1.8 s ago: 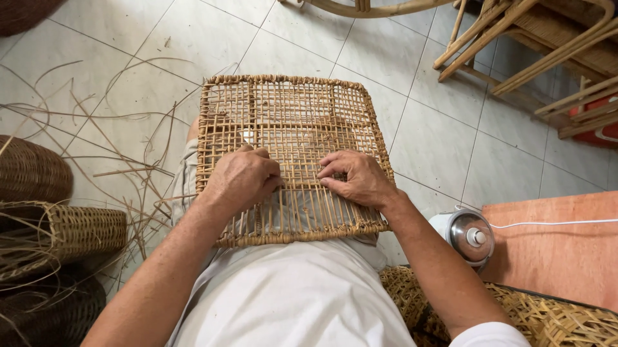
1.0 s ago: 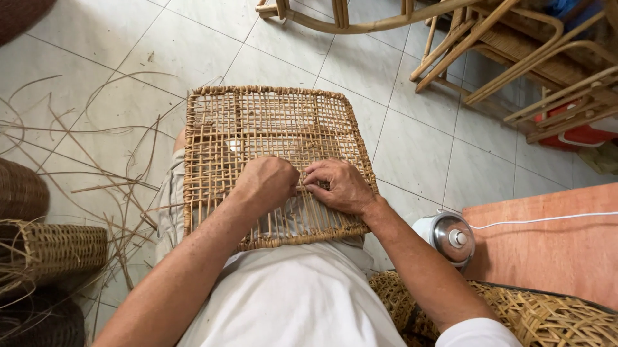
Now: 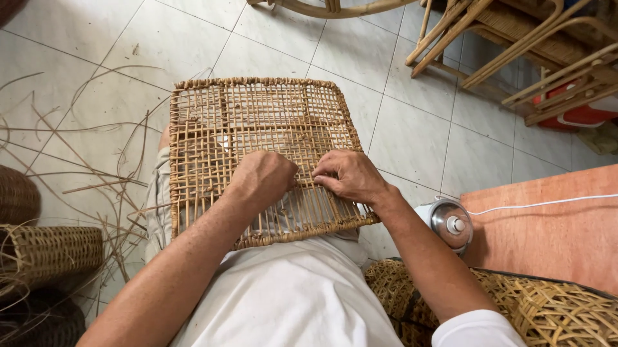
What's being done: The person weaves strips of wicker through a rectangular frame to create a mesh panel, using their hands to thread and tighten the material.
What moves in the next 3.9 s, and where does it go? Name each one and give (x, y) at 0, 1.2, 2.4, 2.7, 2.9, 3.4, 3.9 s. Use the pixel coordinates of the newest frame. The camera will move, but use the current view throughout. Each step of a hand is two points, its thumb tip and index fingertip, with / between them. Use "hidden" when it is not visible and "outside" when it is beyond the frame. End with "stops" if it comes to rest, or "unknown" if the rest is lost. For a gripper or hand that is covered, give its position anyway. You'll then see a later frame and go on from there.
long thin wicker strip: (304, 183) (239, 194) (291, 186) (291, 185) (292, 184) (326, 179) (327, 180)
left hand: (283, 183)/(274, 185) (208, 210)/(205, 200) (269, 192)/(257, 195) (270, 191)/(262, 193) (273, 191)/(268, 193) (302, 183)/(293, 189) (300, 181)/(296, 187)
right hand: (315, 176)/(311, 175) (283, 192)/(278, 185) (322, 185)/(312, 180) (317, 187)/(311, 183) (319, 184)/(313, 181) (343, 182)/(336, 175) (340, 182)/(334, 179)

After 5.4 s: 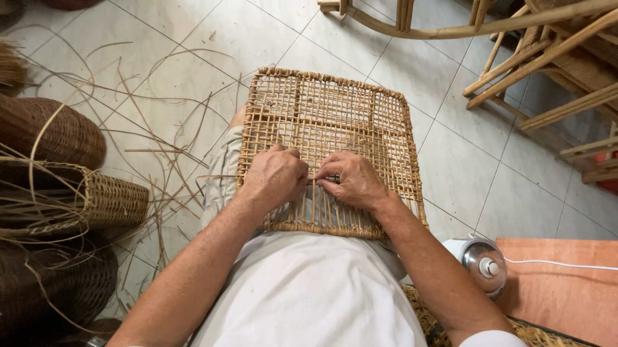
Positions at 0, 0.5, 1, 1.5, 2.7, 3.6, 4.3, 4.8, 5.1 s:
rectangular woven wicker panel: (330, 149) (328, 152) (317, 154) (322, 153) (462, 113) (429, 145) (438, 129) (446, 132) (449, 165)
long thin wicker strip: (311, 180) (218, 178) (213, 177) (212, 167) outside outside outside outside outside
left hand: (306, 178)/(299, 179) (214, 184)/(212, 203) (238, 191)/(233, 191) (244, 189)/(235, 175) (343, 58)/(370, 39) (425, 42)/(394, 56) (422, 3)/(412, 9) outside (390, 68)/(375, 68)
right hand: (321, 182)/(318, 180) (304, 177)/(305, 171) (312, 161)/(309, 146) (398, 135)/(404, 142) (498, 206)/(497, 176) (434, 100)/(425, 48) (408, 73)/(415, 32) (401, 87)/(405, 32) (402, 148)/(399, 128)

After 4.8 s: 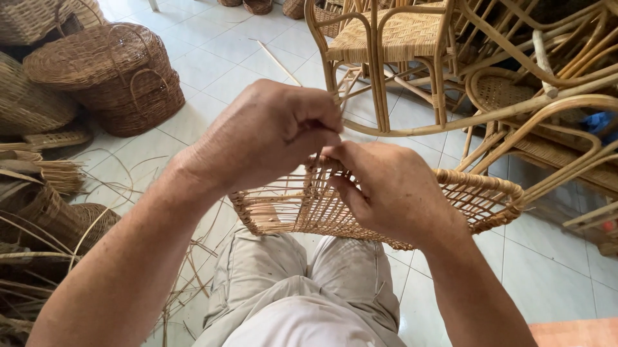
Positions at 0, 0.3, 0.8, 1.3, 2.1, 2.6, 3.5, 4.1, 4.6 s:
rectangular woven wicker panel: (362, 204) (362, 219) (323, 241) (312, 229) (338, 206) (350, 207) (353, 213) stops
long thin wicker strip: (333, 111) (319, 140) (292, 242) (294, 233) (306, 162) (313, 153) (369, 139) (339, 111) (423, 140)
left hand: (336, 135)/(330, 142) (320, 173)/(312, 174) (305, 287)/(297, 293) (302, 268)/(295, 268) (318, 143)/(302, 146) (329, 121)/(316, 121) (343, 59)/(338, 71) (261, 122)/(268, 125) (316, 126)/(310, 136)
right hand: (334, 181)/(329, 155) (327, 213)/(327, 203) (330, 311)/(329, 311) (319, 300)/(325, 299) (315, 210)/(330, 197) (320, 199)/(329, 188) (330, 167)/(327, 134) (363, 93)/(345, 85) (358, 106)/(342, 118)

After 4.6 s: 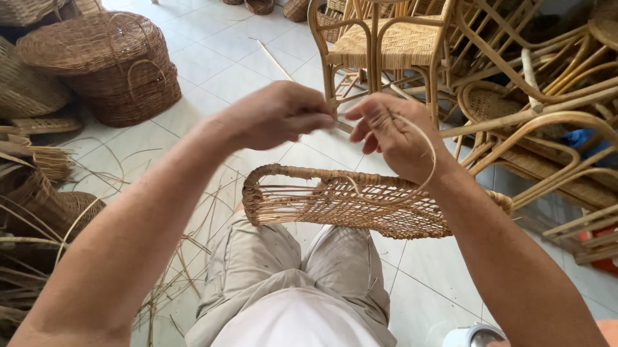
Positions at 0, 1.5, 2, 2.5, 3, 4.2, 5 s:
long thin wicker strip: (425, 140) (345, 90) (391, 92) (392, 84) (386, 86) (391, 105) (346, 94)
left hand: (324, 122)/(317, 132) (293, 113)/(289, 122) (304, 123)/(318, 121) (316, 120)/(316, 128) (316, 122)/(301, 141) (337, 165)/(342, 158) (333, 164)/(329, 167)
right hand: (367, 104)/(349, 115) (404, 73)/(373, 90) (336, 111)/(330, 127) (358, 89)/(340, 108) (352, 93)/(351, 103) (339, 118)/(337, 133) (333, 137)/(342, 150)

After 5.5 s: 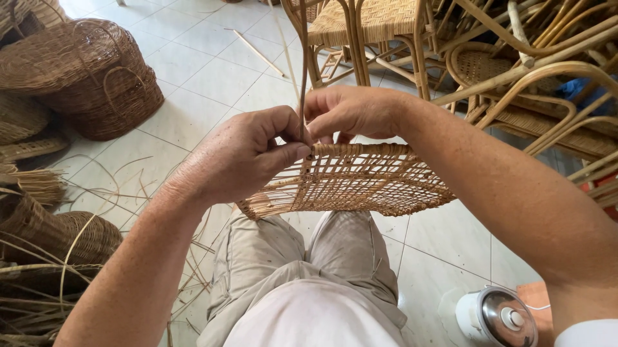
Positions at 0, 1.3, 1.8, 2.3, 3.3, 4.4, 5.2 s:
long thin wicker strip: (304, 67) (285, 57) (286, 58) (287, 58) (284, 126) (290, 189) (287, 180)
right hand: (308, 138)/(302, 128) (315, 133)/(306, 129) (309, 122)/(295, 116) (309, 133)/(292, 117) (308, 125)/(294, 118) (303, 133)/(299, 123) (262, 286)/(300, 257)

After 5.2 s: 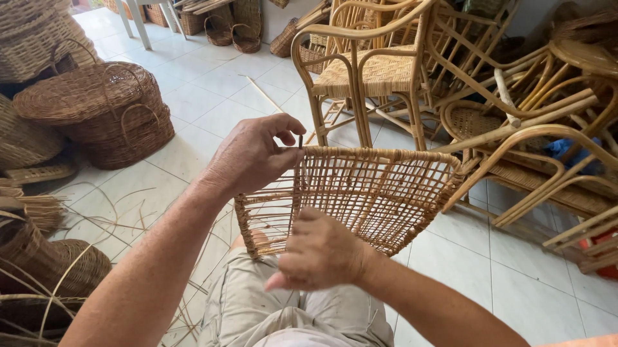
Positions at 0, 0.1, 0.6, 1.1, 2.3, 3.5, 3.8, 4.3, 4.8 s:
rectangular woven wicker panel: (340, 200) (340, 199) (339, 201) (341, 205) (344, 216) (337, 241) (318, 228) (307, 227) (334, 215)
long thin wicker strip: (296, 198) (298, 204) (301, 230) (305, 224) (225, 155) (303, 226) (287, 236) (287, 240) (301, 198)
left hand: (299, 155)/(305, 136) (303, 152)/(302, 144) (298, 151)/(300, 150) (295, 157)/(303, 148) (304, 143)/(304, 154) (297, 210)/(303, 211) (282, 228)/(290, 230) (280, 229)/(287, 232) (296, 190)/(298, 191)
right hand: (268, 290)/(303, 268) (261, 310)/(301, 291) (273, 341)/(297, 343) (316, 157)/(303, 151) (306, 185)/(311, 183) (301, 250)/(318, 246) (301, 272)/(301, 251) (306, 276)/(298, 256) (313, 224)/(313, 208)

